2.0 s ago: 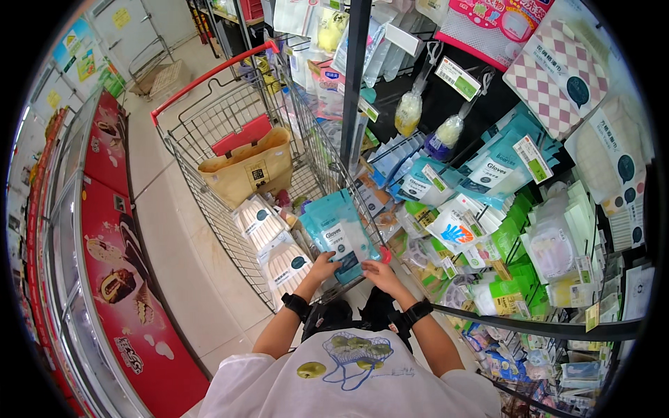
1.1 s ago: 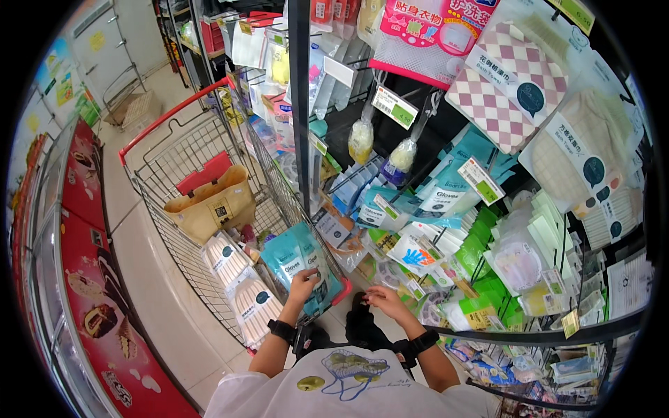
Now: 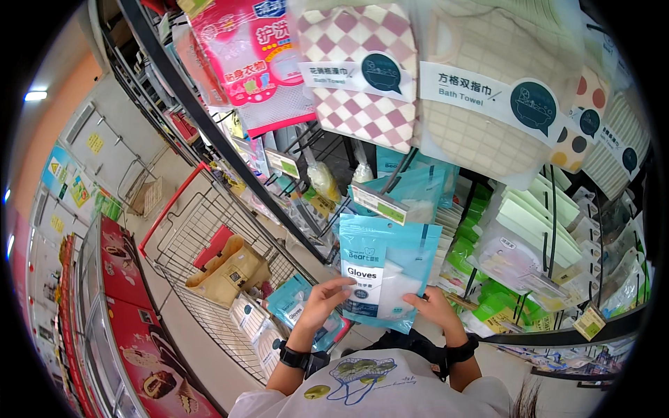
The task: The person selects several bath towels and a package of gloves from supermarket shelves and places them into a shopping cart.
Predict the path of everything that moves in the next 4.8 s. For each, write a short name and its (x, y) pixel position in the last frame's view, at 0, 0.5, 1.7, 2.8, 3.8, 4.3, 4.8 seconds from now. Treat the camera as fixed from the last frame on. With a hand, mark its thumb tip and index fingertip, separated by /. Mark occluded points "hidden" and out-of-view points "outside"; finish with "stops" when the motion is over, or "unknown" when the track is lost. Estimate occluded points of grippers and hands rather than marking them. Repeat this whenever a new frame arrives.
teal pack of disposable gloves: (385, 272) (388, 254) (399, 228) (409, 205) stops
teal pack of disposable gloves: (296, 303) (296, 303) (296, 303) (313, 308) (305, 310) (332, 289) (373, 276)
left hand: (347, 292)/(353, 284) (350, 285)/(355, 269) (363, 263)/(365, 246) (284, 360)/(289, 356) (301, 327)/(306, 326) (305, 317)/(312, 308) (343, 298)/(350, 290)
right hand: (405, 298)/(403, 293) (414, 284)/(413, 278) (431, 257)/(436, 240) (323, 342)/(310, 335) (301, 353)/(300, 343) (368, 309)/(369, 293) (403, 309)/(404, 306)

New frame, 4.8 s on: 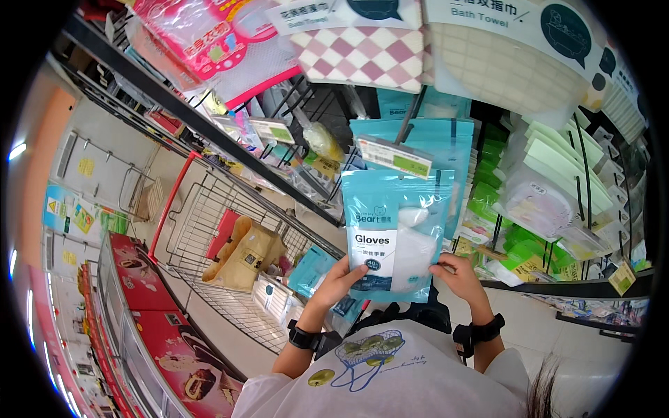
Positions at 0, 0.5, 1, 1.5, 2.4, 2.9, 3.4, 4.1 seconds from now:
teal pack of disposable gloves: (394, 235) (398, 210) (401, 210) (398, 206) (395, 206) (394, 208) (403, 203) (409, 180)
left hand: (366, 266)/(372, 256) (369, 245)/(375, 235) (371, 245)/(377, 235) (368, 235)/(373, 224) (368, 241)/(372, 226) (367, 238)/(369, 220) (375, 219)/(368, 197) (386, 182)/(376, 171)
right hand: (432, 269)/(432, 265) (443, 245)/(445, 241) (445, 245)/(449, 243) (444, 241)/(445, 234) (443, 243)/(446, 238) (444, 243)/(445, 237) (449, 233)/(451, 222) (432, 181)/(444, 158)

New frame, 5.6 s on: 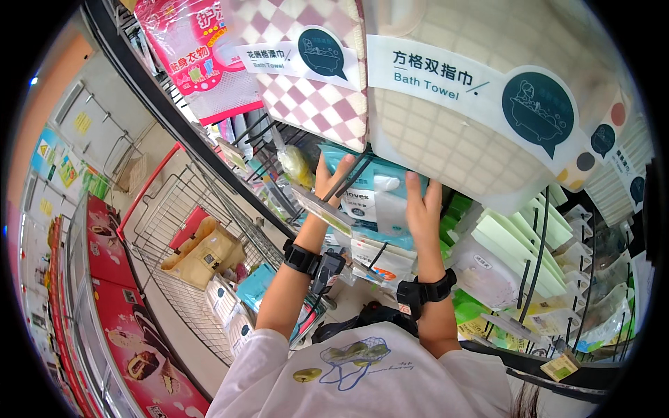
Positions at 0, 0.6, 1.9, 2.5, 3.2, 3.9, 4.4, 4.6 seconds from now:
teal pack of disposable gloves: (376, 201) (383, 201) (394, 179) stops
teal pack of disposable gloves: (259, 287) (259, 287) (243, 303) (231, 301) (232, 293) (344, 267) (341, 257) (338, 255)
left hand: (348, 156)/(338, 146) (369, 133)/(365, 123) (277, 315)/(277, 309) (279, 313)/(280, 316) (251, 309)/(258, 307) (323, 290)/(331, 287) (314, 276)/(322, 267) (310, 274)/(319, 265)
right hand: (409, 172)/(420, 156) (422, 165)/(436, 153) (294, 318)/(295, 308) (308, 310)/(311, 302) (305, 303)/(307, 298) (383, 297)/(384, 293) (381, 289)/(382, 284) (378, 287)/(379, 279)

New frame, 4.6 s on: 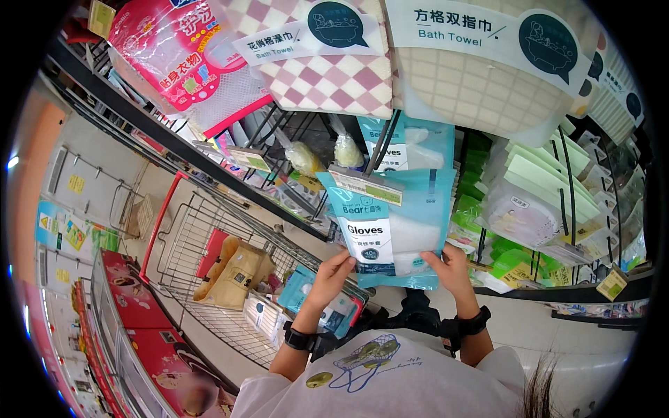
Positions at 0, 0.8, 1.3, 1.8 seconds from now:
teal pack of disposable gloves: (391, 228) (389, 219) (396, 197) (406, 159)
left hand: (352, 261)/(358, 250) (350, 258)/(356, 246) (349, 219)/(348, 204) (370, 171)/(366, 163)
right hand: (424, 255)/(423, 248) (420, 258)/(421, 249) (427, 222)/(425, 210) (432, 170)/(435, 163)

